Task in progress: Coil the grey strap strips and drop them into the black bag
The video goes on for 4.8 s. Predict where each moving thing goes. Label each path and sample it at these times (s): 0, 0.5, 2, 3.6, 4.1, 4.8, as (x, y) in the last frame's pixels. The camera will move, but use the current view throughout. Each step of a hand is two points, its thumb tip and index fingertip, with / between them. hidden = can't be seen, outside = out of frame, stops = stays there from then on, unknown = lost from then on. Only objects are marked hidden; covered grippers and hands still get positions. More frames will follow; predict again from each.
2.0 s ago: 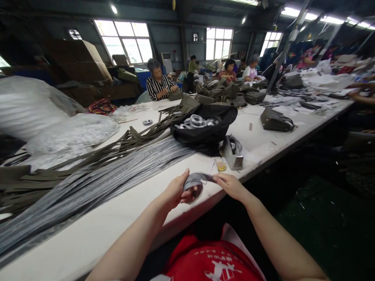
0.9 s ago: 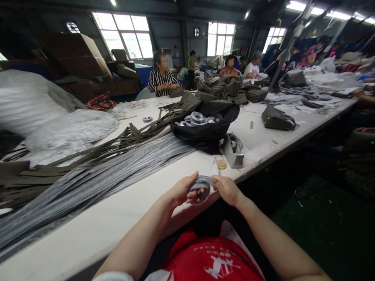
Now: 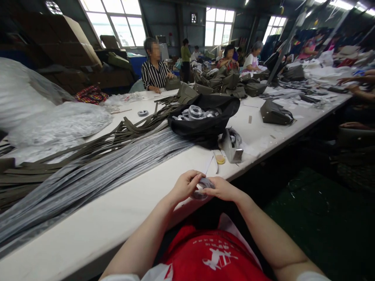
grey strap in clear sleeve: (202, 188) (199, 175) (187, 173) hidden hidden (201, 186)
small paper band: hidden hidden (196, 177) hidden hidden (205, 177)
left hand: (202, 176)/(205, 178) (194, 176)/(196, 176) (182, 166)/(184, 164) unknown
right hand: (202, 192)/(202, 189) (202, 184)/(202, 176) (202, 183)/(203, 187) (205, 169)/(202, 177) unknown

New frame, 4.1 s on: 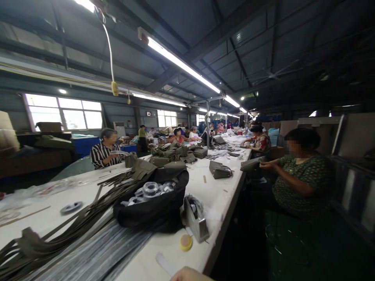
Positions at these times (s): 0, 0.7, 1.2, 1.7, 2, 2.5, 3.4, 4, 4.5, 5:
grey strap in clear sleeve: hidden outside outside outside outside outside outside outside (152, 181) hidden

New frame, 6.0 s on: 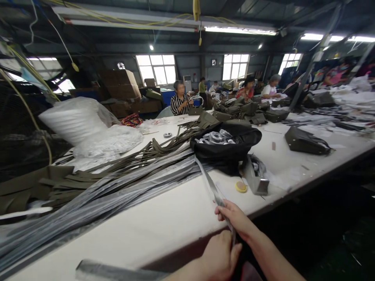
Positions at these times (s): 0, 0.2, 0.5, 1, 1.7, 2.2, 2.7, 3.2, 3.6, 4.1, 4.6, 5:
grey strap in clear sleeve: (221, 206) (223, 214) (224, 214) (237, 220) (221, 211) (221, 202) (218, 205) (224, 212) (222, 200) (238, 197) (207, 203) (230, 196)
left hand: (242, 247)/(239, 244) (201, 190)/(218, 200) (201, 181)/(206, 184) (224, 216)/(232, 211) (212, 191)/(220, 197) (231, 208)/(236, 200) (218, 197)/(229, 203) (212, 191)/(213, 181) (204, 187)/(197, 207) (221, 210)/(221, 217) (203, 186)/(211, 182) (215, 203)/(219, 222)
right hand: (217, 205)/(214, 204) (223, 226)/(216, 227) (248, 232)/(241, 231) (236, 231)/(231, 243) (225, 221)/(218, 224) (231, 205)/(225, 206) (224, 208)/(218, 206) (233, 217)/(236, 222) (235, 226)/(231, 217) (257, 191)/(255, 206) (206, 244)/(203, 252) (235, 207)/(231, 195)

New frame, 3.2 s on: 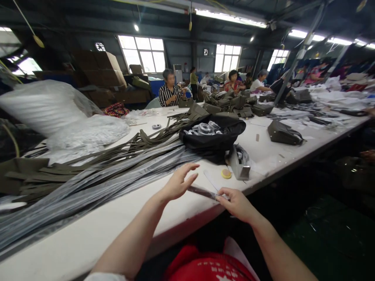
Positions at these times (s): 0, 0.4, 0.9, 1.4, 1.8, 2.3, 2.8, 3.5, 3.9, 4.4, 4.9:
grey strap in clear sleeve: (208, 194) (207, 183) (221, 180) (192, 186) (214, 180) (196, 175) (206, 186) (204, 184) (197, 189) (204, 180) (203, 196)
left hand: (197, 175)/(199, 167) (189, 171)/(183, 189) (205, 193)/(205, 199) (188, 170)/(197, 168) (200, 186)/(204, 203) (186, 163)/(200, 172) (203, 179)/(208, 200) (201, 179)/(199, 195) (190, 169)/(196, 190) (211, 187)/(206, 189) (205, 181)/(206, 200)
right hand: (216, 198)/(218, 202) (217, 205)/(215, 199) (237, 174)/(235, 187) (191, 222)/(188, 229) (218, 189)/(215, 179) (199, 207)/(194, 210) (221, 191)/(216, 172) (218, 182)/(218, 188) (216, 182)/(211, 193) (215, 187)/(213, 194) (222, 181)/(217, 180)

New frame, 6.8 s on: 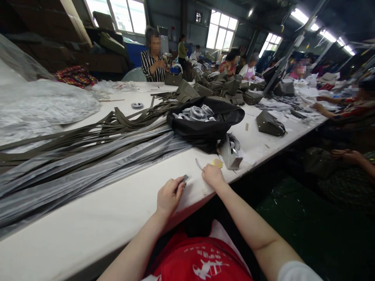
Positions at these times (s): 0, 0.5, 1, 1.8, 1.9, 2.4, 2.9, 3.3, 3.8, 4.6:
grey strap in clear sleeve: (183, 181) (183, 180) (183, 180) (180, 182) (178, 181) (177, 181) (192, 173) (197, 176) (194, 178) (190, 187)
small paper band: (199, 165) (198, 166) (198, 166) (203, 163) (206, 168) (191, 178) (186, 174) (183, 171) (186, 170) (188, 171)
left hand: (182, 184)/(183, 179) (182, 184)/(183, 179) (182, 184)/(183, 179) (179, 184)/(180, 178) (178, 183)/(179, 177) (168, 166)/(173, 167) (191, 177)/(190, 169) (196, 179)/(196, 171) (189, 174)/(190, 170) (191, 176)/(192, 174)
right hand: (204, 171)/(205, 172) (203, 171)/(205, 173) (203, 170)/(205, 173) (208, 169)/(207, 168) (210, 169)/(208, 168) (199, 182)/(198, 186) (188, 178)/(188, 185) (192, 178)/(194, 188) (192, 181)/(192, 189) (197, 184)/(193, 182)

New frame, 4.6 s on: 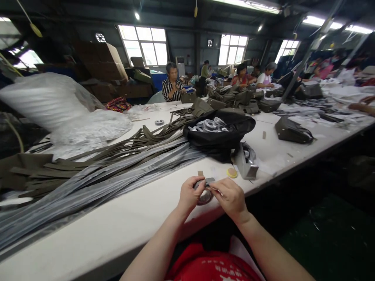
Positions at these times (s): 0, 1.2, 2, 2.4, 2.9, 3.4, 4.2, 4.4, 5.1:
grey strap in clear sleeve: (204, 192) (207, 198) (206, 198) (207, 196) (205, 197) (203, 198) (212, 196) (217, 193) (219, 186)
small paper band: (202, 176) (209, 193) (211, 196) (209, 194) (207, 191) (206, 191) (211, 193) (215, 193) (217, 187)
left hand: (204, 181)/(206, 180) (211, 197)/(210, 195) unknown
right hand: (210, 188)/(207, 187) (211, 192)/(211, 194) (212, 194)/(211, 198) (212, 196)/(209, 197) (212, 192)/(209, 195) (215, 199)/(208, 189) (257, 170)/(255, 173) (255, 178)/(255, 184) (221, 190)/(222, 197)

